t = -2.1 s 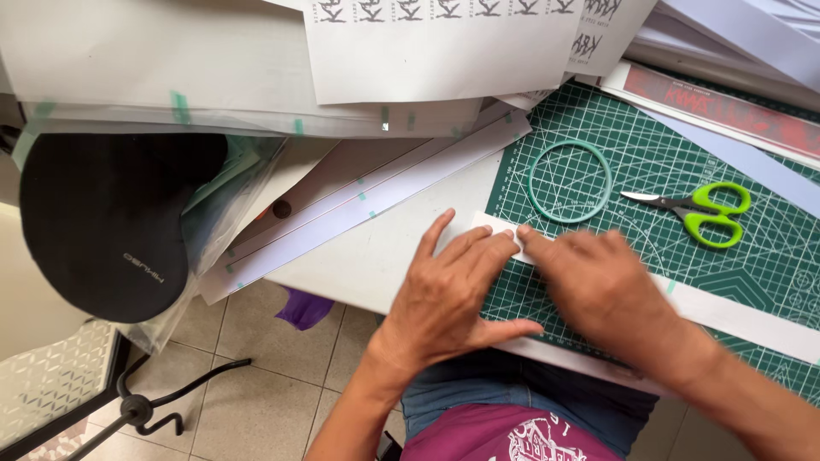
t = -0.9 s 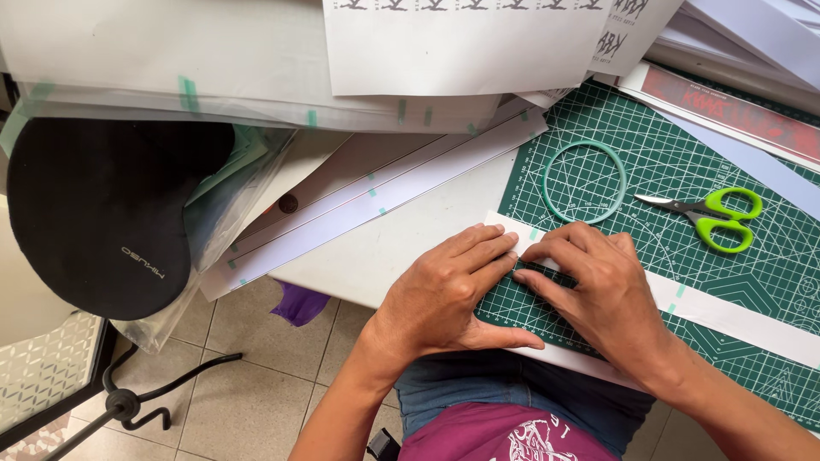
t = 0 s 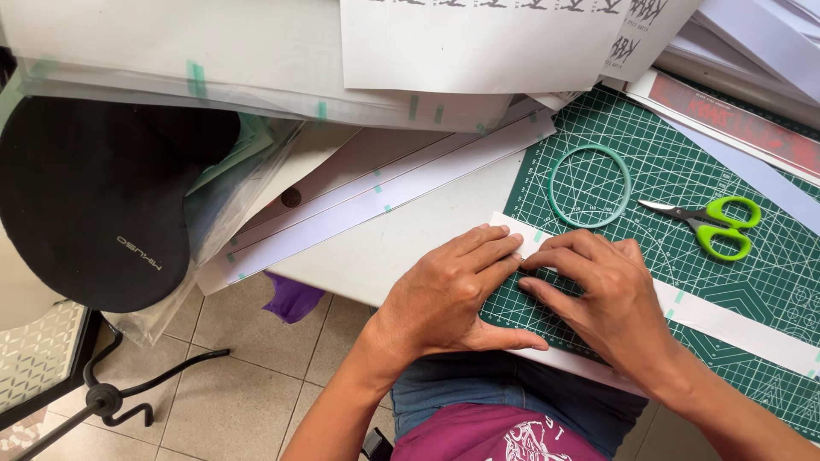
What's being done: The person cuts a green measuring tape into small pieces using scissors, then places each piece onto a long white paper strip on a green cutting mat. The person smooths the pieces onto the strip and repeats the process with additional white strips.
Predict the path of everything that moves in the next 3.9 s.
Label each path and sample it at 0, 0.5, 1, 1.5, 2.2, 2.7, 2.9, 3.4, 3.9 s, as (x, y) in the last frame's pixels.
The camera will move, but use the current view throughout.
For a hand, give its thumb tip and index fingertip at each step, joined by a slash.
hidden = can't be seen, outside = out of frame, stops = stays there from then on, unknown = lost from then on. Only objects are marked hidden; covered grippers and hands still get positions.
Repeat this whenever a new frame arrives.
white paper strip with green tape tabs: (675, 306) (670, 308) (664, 303) (703, 333) (724, 345) (797, 413) (799, 417) (678, 384) (681, 460)
left hand: (544, 348)/(521, 253) (542, 355)/(514, 255) (539, 355)/(512, 256) (545, 364)/(518, 266) (533, 373)/(536, 284) (568, 389)/(578, 328) (607, 355)/(611, 327) (649, 436)/(660, 379) (617, 421)/(616, 418)
right hand: (527, 288)/(532, 267) (533, 266)/(537, 253) (530, 260)/(535, 248) (541, 290)/(542, 263) (698, 392)/(722, 368) (812, 453)/outside (816, 434)/outside (687, 377)/(707, 347) (788, 412)/(814, 374)

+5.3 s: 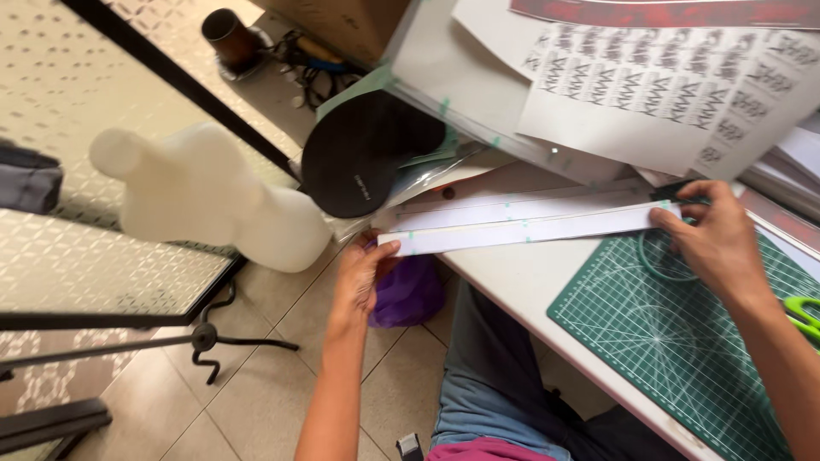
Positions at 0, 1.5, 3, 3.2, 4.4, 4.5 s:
white paper strip with green tape tabs: (525, 232) (492, 213) stops
red printed paper strip: (784, 224) outside (719, 382) (720, 377) stops
plain white ribbon strip: (794, 252) (794, 252) (794, 252) (794, 252) outside outside
left hand: (401, 232)/(390, 218) outside (677, 379)/(698, 337) (677, 375)/(696, 333) outside outside
right hand: (647, 210)/(680, 189) outside outside outside outside outside

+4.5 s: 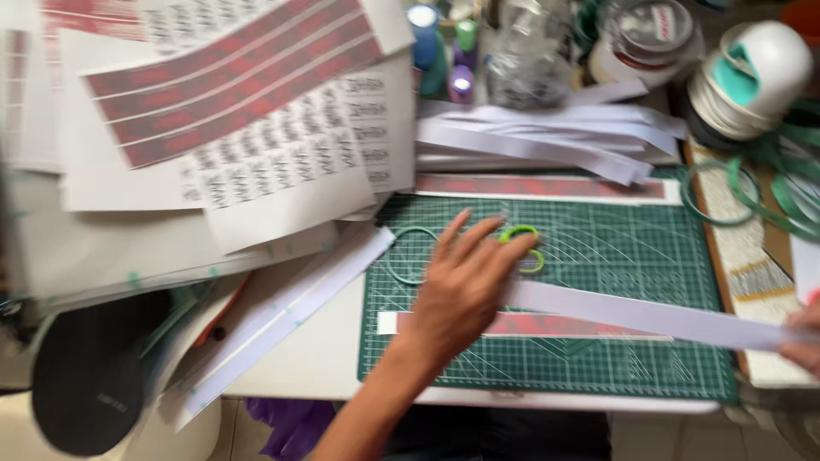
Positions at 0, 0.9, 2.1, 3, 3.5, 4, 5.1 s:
plain white ribbon strip: (628, 314) (551, 360) (527, 313) (521, 308) (526, 306) (525, 316) (513, 301)
left hand: (502, 261)/(528, 238) (409, 365)/(404, 368) (388, 311)/(383, 302) (391, 309)/(383, 301) (383, 306)/(377, 298) (381, 301)/(377, 292) (388, 305)/(380, 297)
right hand: (735, 334)/(732, 310) (700, 356)/(693, 350) (674, 329)/(699, 311) (664, 311)/(701, 289) unknown

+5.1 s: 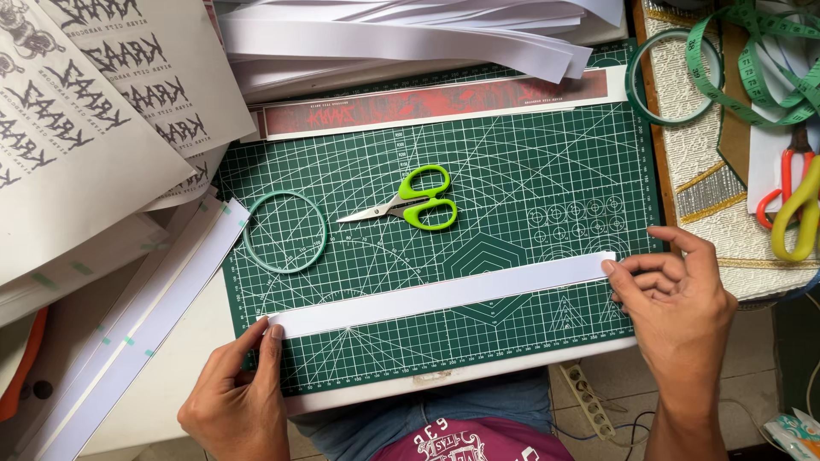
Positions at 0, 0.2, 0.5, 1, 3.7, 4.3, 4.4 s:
plain white ribbon strip: (442, 295) (441, 295) (441, 294) (444, 292) (463, 282) (452, 290) (449, 291)
right hand: (612, 263)/(653, 231) (611, 264)/(654, 231) (609, 267)/(621, 242) (613, 268)/(618, 246) (597, 266)/(597, 260) (615, 269)/(616, 261) (615, 266)/(621, 253)

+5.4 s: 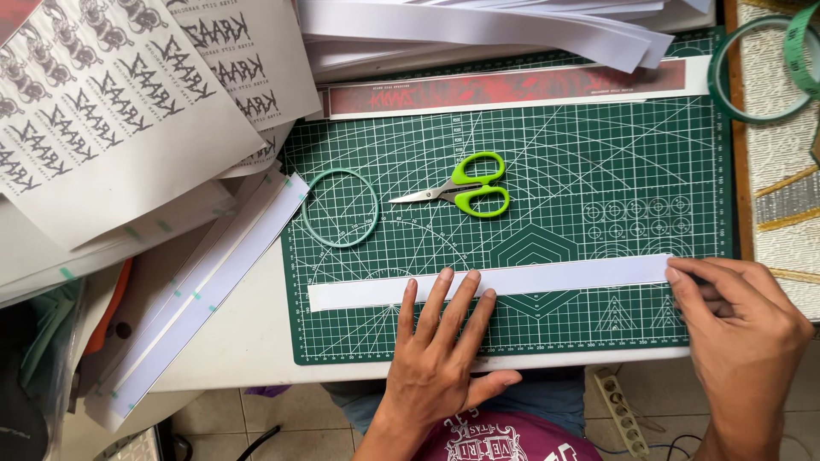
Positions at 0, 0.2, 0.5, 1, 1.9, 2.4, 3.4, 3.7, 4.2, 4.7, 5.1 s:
plain white ribbon strip: (493, 282) (493, 279) (491, 279) (493, 279) (485, 285) (451, 369) stops
small green-handled scissors: (457, 190) (457, 190) (457, 190) (457, 190) (457, 190) (447, 202) (546, 259) (539, 269) (518, 290) (499, 289) (493, 293)
thin green tape roll: (341, 207) (341, 207) (341, 207) (341, 207) (341, 207) (341, 207) (440, 267) (445, 264) (465, 336) (456, 360) (453, 372)
left hand: (521, 380)/(488, 297) (521, 381)/(488, 293) (519, 378)/(485, 291) (519, 374)/(488, 292) (507, 379)/(478, 298) (391, 307)/(372, 280) (456, 376)/(442, 367) (463, 368)/(450, 358) (475, 420)/(442, 345) (475, 460)/(459, 341) outside/(466, 351)
right hand: (676, 269)/(683, 256) (675, 267)/(681, 258) (672, 269)/(679, 258) (673, 268)/(679, 259) (685, 267)/(690, 253) (467, 247)/(437, 198) (496, 327)/(504, 272) (493, 326)/(504, 276) (483, 356)/(483, 295) (472, 355)/(466, 281) (477, 361)/(466, 292)

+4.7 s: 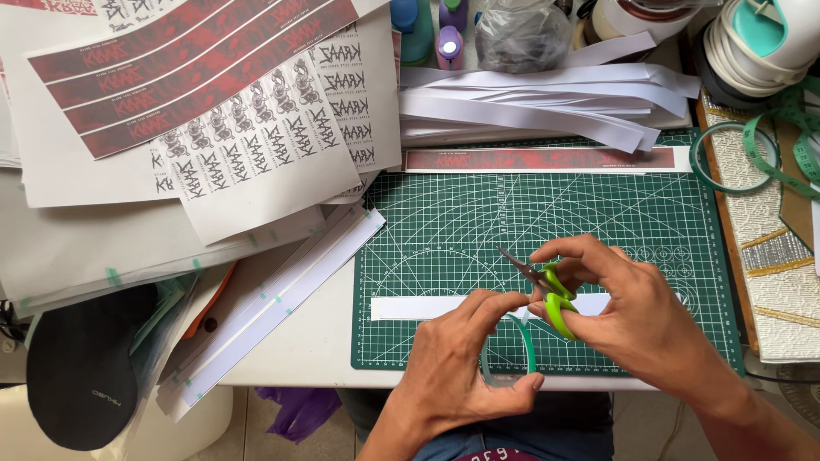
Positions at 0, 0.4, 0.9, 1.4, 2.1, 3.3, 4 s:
small green-handled scissors: (546, 287) (541, 290) (561, 298) (593, 374) (584, 373) (550, 333) (542, 332)
thin green tape roll: (507, 351) (505, 359) (501, 384) (485, 377) (493, 387) (490, 352) (493, 359)
left hand: (537, 384)/(523, 297) (538, 393)/(529, 301) (511, 409)/(525, 316) (488, 408)/(503, 311) (502, 418)/(513, 328) (514, 381)/(491, 292) (516, 392)/(491, 298)
right hand: (534, 305)/(530, 250) (537, 311)/(529, 259) (541, 329)/(531, 282) (606, 425)/(555, 383) (601, 425)/(543, 368) (523, 357)/(519, 313) (518, 351)/(519, 317)

